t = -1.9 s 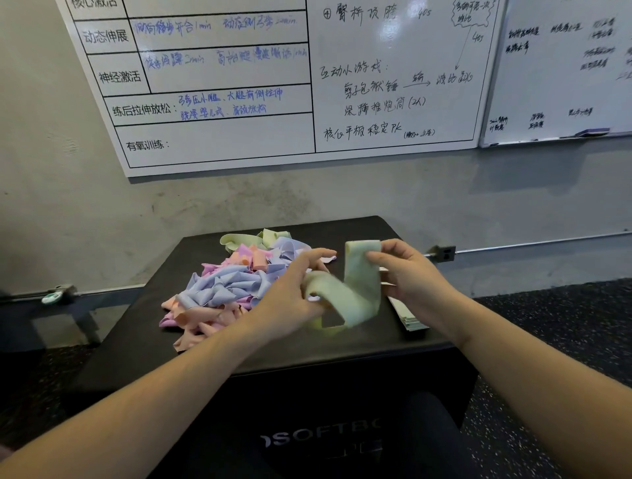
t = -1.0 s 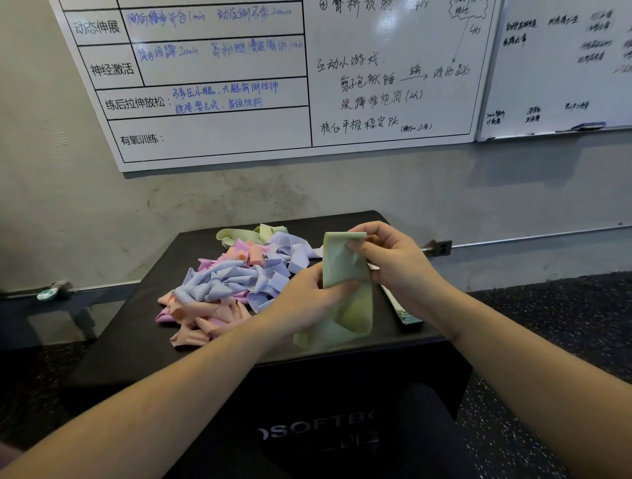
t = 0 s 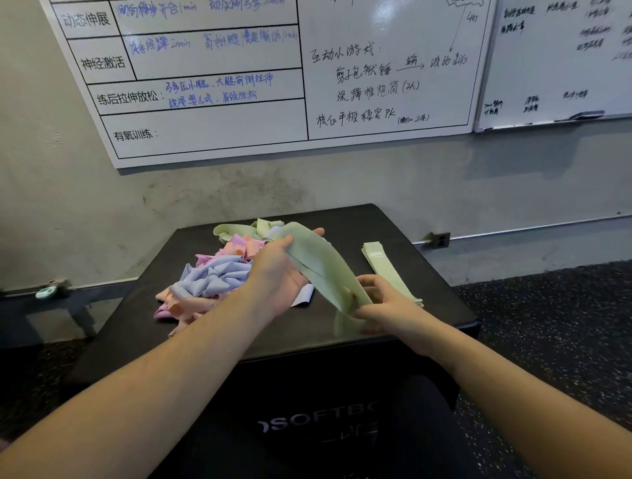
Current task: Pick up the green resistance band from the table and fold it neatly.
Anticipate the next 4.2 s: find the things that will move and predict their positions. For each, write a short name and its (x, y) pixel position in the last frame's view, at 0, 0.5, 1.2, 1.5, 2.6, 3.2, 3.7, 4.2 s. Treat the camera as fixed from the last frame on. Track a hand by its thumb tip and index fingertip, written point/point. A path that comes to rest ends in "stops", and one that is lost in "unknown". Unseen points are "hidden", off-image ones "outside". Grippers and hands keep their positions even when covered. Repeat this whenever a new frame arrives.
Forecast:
green resistance band: (324, 269) (317, 269) (317, 279) (321, 275) (384, 274) (379, 290) (379, 287) (382, 257)
left hand: (290, 242)/(316, 239) (283, 253)/(287, 243) (278, 264)/(287, 246) (290, 262)/(295, 245) (362, 238)/(360, 231) (371, 242)/(374, 238) (373, 246)/(372, 237) (325, 273)/(331, 267)
right hand: (351, 313)/(347, 290) (372, 285)/(355, 274) (379, 333)/(368, 295) (397, 313)/(387, 305) (435, 301)/(432, 294) (413, 307)/(410, 305) (410, 306)/(403, 296) (385, 279)/(377, 276)

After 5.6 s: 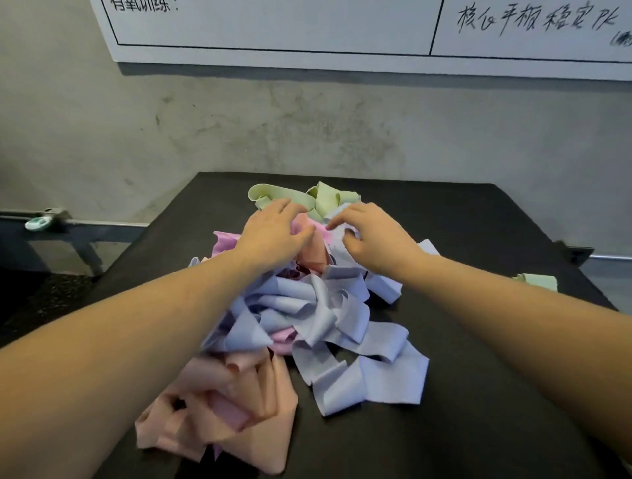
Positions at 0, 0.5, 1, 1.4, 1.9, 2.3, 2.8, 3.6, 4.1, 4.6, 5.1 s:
green resistance band: (328, 198) (328, 198) (333, 219) (362, 245) (461, 344) outside outside hidden hidden hidden hidden
green resistance band: (278, 195) (279, 201) (286, 204) stops
left hand: (309, 224)/(304, 210) (294, 247)/(284, 260) (298, 244)/(295, 252) (296, 251)/(297, 246) (452, 326)/(450, 260) outside/(586, 445) unknown
right hand: (351, 232)/(330, 230) (298, 228)/(294, 209) (334, 242)/(344, 261) (374, 273)/(358, 270) (505, 236)/(459, 238) outside/(630, 401) unknown

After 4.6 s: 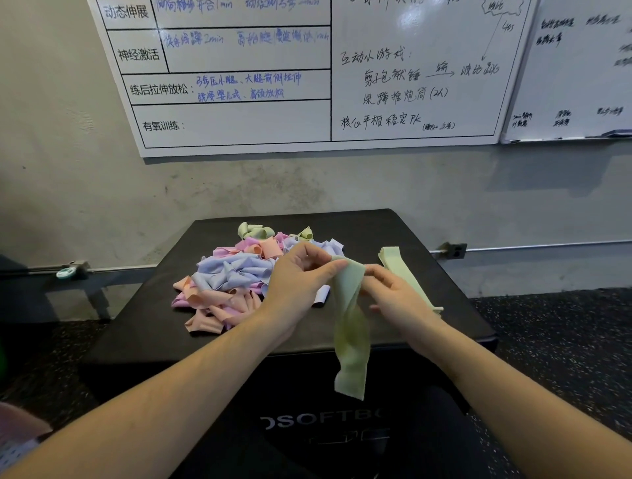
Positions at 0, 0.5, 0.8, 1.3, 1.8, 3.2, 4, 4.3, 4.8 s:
green resistance band: (351, 326) (340, 315) (341, 308) (349, 304) (394, 282) (418, 270) (409, 288) stops
left hand: (343, 263)/(331, 264) (349, 268)/(338, 260) (347, 288)/(349, 281) (337, 257)/(344, 260) (375, 251)/(370, 240) (387, 250)/(387, 242) (350, 252)/(355, 242) (298, 266)/(306, 256) (287, 246)/(287, 239)
right hand: (357, 277)/(346, 278) (345, 270)/(340, 273) (350, 260)/(342, 268) (354, 319)/(358, 316) (406, 321)/(408, 301) (429, 309)/(424, 305) (402, 285)/(392, 279) (354, 278)/(345, 274) (317, 244)/(308, 245)

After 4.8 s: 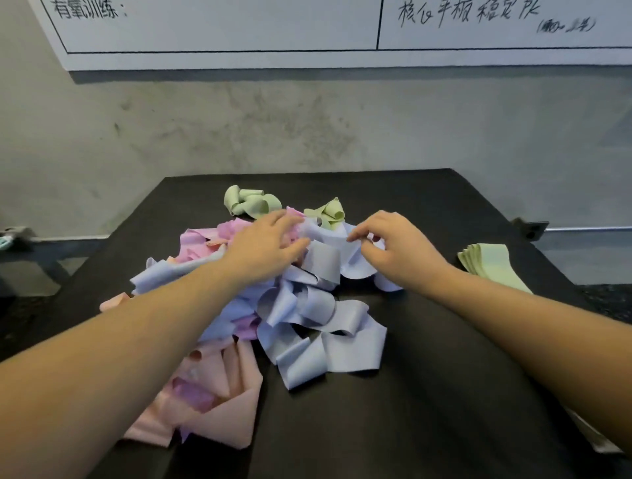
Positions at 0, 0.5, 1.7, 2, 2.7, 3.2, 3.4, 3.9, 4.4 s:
green resistance band: (327, 212) (324, 210) (404, 219) (444, 283) (567, 469) outside outside hidden hidden
left hand: (306, 239)/(306, 223) (308, 271)/(298, 273) (322, 296)/(325, 264) (350, 335)/(351, 270) (498, 421)/(505, 390) (440, 430)/(431, 415) (435, 430)/(483, 426) (593, 453)/outside unknown
right hand: (364, 242)/(347, 243) (316, 231)/(312, 209) (435, 199)/(417, 191) (488, 188)/(468, 174) outside outside outside unknown

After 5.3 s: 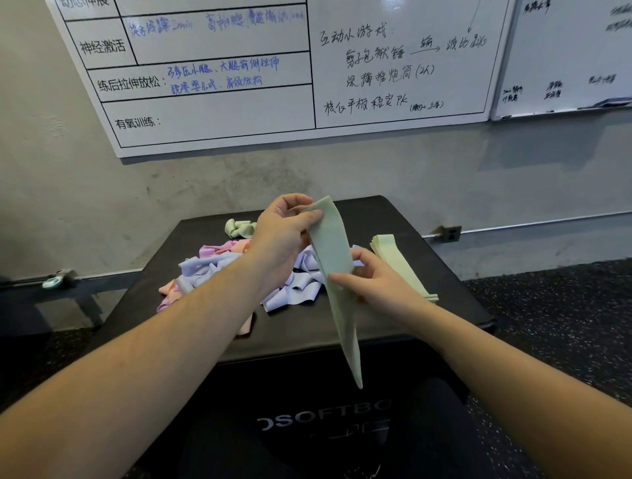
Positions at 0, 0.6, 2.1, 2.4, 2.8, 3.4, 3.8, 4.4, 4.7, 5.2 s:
green resistance band: (338, 281) (419, 262) (443, 225) (438, 233) (423, 288) stops
green resistance band: (240, 228) (240, 228) (240, 228) (240, 228) (240, 228) (240, 228) (240, 228) (238, 227) (246, 225) (256, 208)
left hand: (320, 214)/(311, 204) (318, 214)/(318, 210) (381, 221)/(381, 219) (385, 234)/(384, 226) (365, 239)/(371, 237) (247, 263)/(251, 261) (228, 251)/(231, 249) (223, 251)/(228, 256) (220, 250)/(224, 255) (241, 235)/(227, 208)
right hand: (330, 274)/(331, 267) (380, 297)/(375, 287) (429, 293)/(424, 290) (427, 302)/(419, 301) (410, 281)/(402, 278) (310, 272)/(302, 271) (255, 244)/(249, 244) (246, 240)/(244, 229) (250, 232)/(253, 238) (260, 207)/(250, 209)

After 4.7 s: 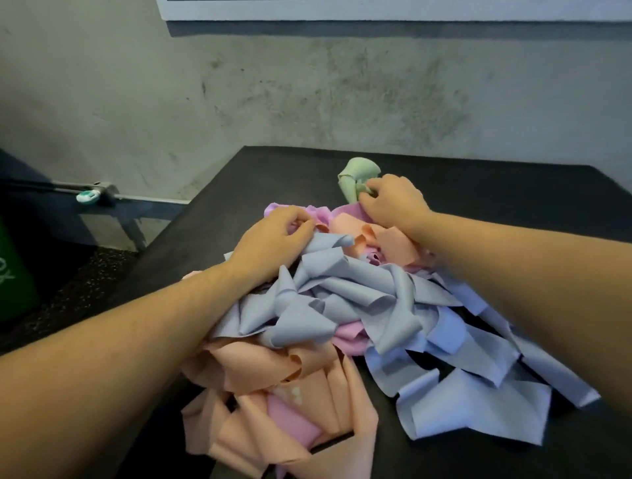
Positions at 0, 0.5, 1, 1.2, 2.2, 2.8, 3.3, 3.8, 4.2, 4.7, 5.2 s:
green resistance band: (357, 178) (445, 148) outside hidden hidden hidden hidden hidden hidden hidden hidden
left hand: (309, 223)/(315, 235) (390, 221)/(362, 132) unknown
right hand: (364, 192)/(367, 206) (478, 147)/(441, 149) unknown

